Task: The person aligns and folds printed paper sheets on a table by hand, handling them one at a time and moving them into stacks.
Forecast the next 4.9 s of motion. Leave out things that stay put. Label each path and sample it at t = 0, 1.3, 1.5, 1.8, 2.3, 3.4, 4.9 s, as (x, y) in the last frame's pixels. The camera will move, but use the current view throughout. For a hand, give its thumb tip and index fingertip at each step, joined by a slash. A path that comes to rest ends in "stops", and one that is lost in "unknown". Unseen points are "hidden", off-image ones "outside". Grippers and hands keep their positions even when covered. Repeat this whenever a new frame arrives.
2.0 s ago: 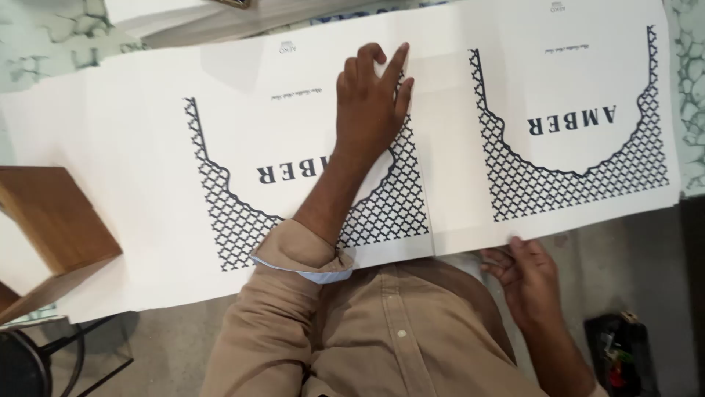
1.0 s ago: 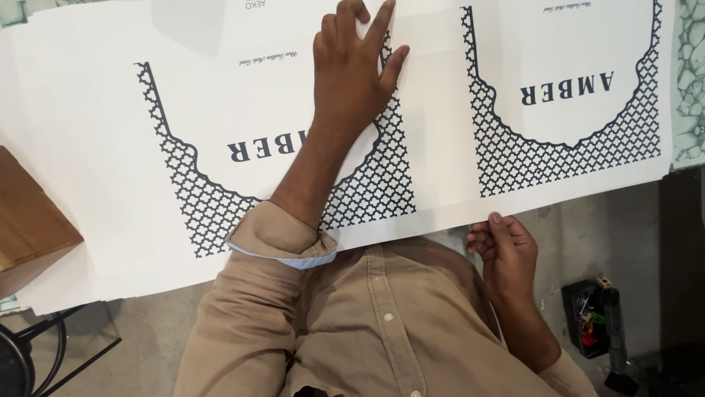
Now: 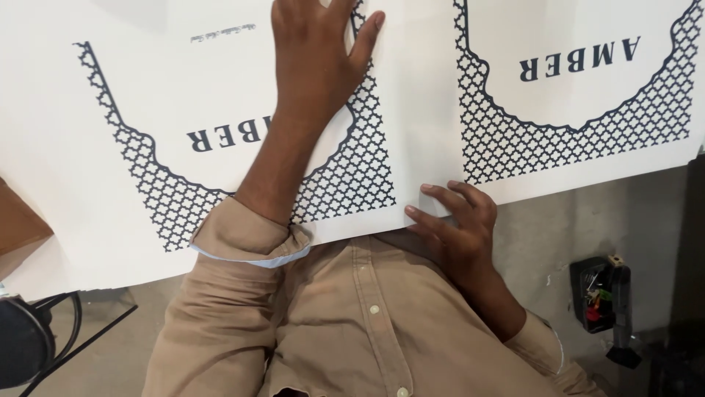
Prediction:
white paper sheet with AMBER print: hidden hidden hidden hidden outside outside (203, 160)
left hand: (376, 19)/outside (375, 27)/outside (377, 26)/outside outside (393, 218)/(372, 142) outside (172, 113)/(118, 97)
right hand: (412, 224)/(411, 208) (406, 227)/(408, 205) (407, 225)/(410, 203) (408, 234)/(415, 205) (423, 193)/(423, 186) (430, 193)/(430, 188) (386, 165)/(381, 121)

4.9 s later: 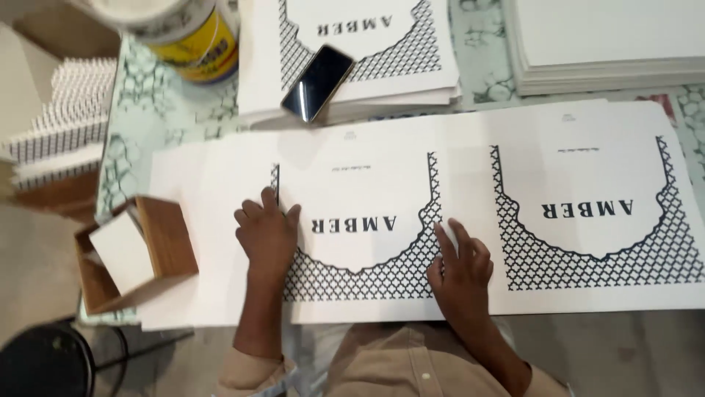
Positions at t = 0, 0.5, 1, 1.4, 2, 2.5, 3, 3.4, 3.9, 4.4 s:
white paper sheet with AMBER print: (325, 226) (332, 232) (330, 227) (337, 228) (340, 223) (324, 230) (325, 222) (328, 223) (333, 223) (325, 229)
left hand: (303, 206)/(278, 193) (348, 139)/(320, 103) (361, 179)/(349, 151) (389, 281)/(394, 231) (331, 334)/(331, 292) (439, 225)/(435, 198) (401, 166)/(399, 151) (435, 196)/(431, 162) (433, 194)/(430, 161) (432, 187)/(435, 157)
right hand: (440, 262)/(438, 226) (439, 266)/(440, 231) (428, 262)/(434, 233) (438, 264)/(445, 236) (432, 263)/(441, 235) (425, 260)/(431, 239) (397, 284)/(389, 263) (442, 261)/(442, 240) (441, 263)/(442, 238) (436, 264)/(436, 238)

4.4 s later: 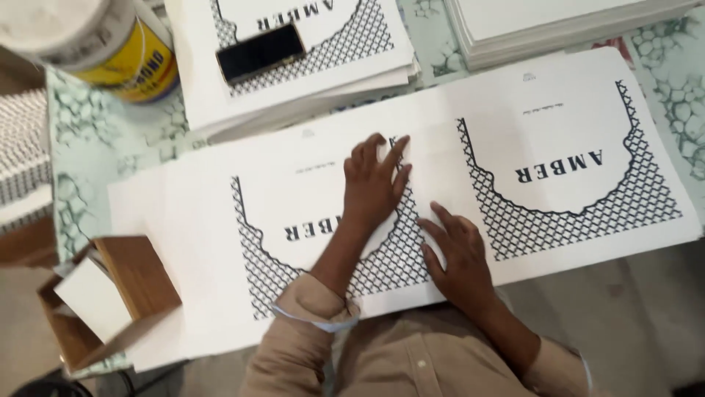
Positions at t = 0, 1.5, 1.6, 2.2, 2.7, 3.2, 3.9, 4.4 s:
left hand: (408, 167)/(406, 137) (406, 165)/(401, 138) (404, 166)/(399, 138) (403, 169)/(397, 141) (405, 187)/(436, 171) (409, 183)/(420, 182) (396, 176)/(401, 178) (394, 174)/(398, 173)
right hand: (423, 244)/(420, 219) (424, 244)/(423, 213) (423, 242)/(421, 212) (421, 247)/(419, 217) (430, 246)/(427, 224) (441, 239)/(438, 226) (434, 229)/(428, 217) (421, 231)/(419, 220)

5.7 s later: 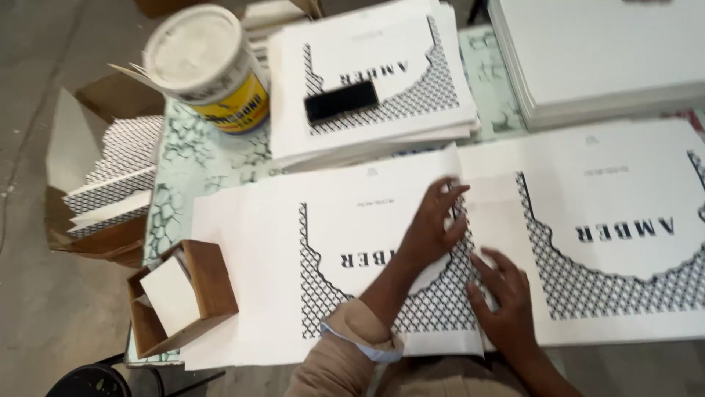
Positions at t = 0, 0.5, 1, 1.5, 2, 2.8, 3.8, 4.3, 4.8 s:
left hand: (462, 217)/(465, 185) (460, 213)/(463, 188) (453, 211)/(454, 178) (460, 210)/(455, 178) (470, 221)/(474, 189) (459, 208)/(466, 192) (466, 217)/(467, 214) (452, 206)/(454, 189) (435, 187)/(428, 165)
right hand: (468, 287)/(473, 257) (464, 288)/(464, 256) (457, 300)/(467, 261) (449, 302)/(466, 258) (490, 288)/(480, 256) (484, 273)/(476, 256) (468, 298)/(479, 262) (467, 306)/(471, 265) (475, 206)/(471, 188)

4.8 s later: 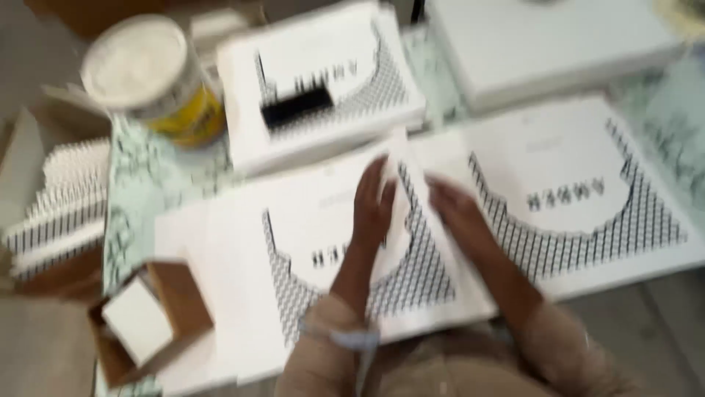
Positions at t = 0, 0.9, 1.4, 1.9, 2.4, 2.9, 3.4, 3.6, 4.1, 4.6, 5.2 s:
left hand: (393, 181)/(384, 160) (419, 203)/(423, 184) (406, 210)/(428, 188) (409, 212)/(419, 209) (408, 210)/(419, 196) (421, 208)/(421, 185) (425, 213)/(427, 190) (425, 214)/(427, 189) (425, 207)/(427, 185) (432, 207)/(425, 177) (434, 211)/(423, 180)
right hand: (432, 196)/(427, 180) (623, 135)/(639, 95) (436, 244)/(447, 213) (430, 254)/(429, 222) (436, 263)/(430, 237) (432, 264)/(428, 242) (445, 248)/(443, 239) (446, 245)/(445, 239) (447, 241)/(445, 237) (453, 275)/(455, 250) (445, 280)/(448, 250)

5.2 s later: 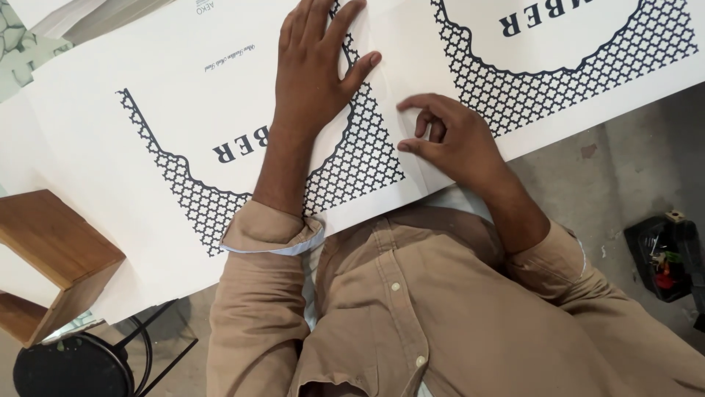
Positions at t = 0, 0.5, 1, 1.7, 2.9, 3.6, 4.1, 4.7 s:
left hand: (377, 55)/(355, 1) (376, 58)/outside (377, 64)/(355, 3) (374, 64)/(354, 5) (349, 60)/(328, 2) (343, 42)/outside (346, 42)/outside (338, 39)/outside
right hand: (399, 150)/(400, 110) (400, 147)/(398, 98) (402, 149)/(396, 103) (401, 149)/(396, 103) outside (392, 181)/(405, 100) (397, 201)/(392, 107) (376, 143)/(392, 69)

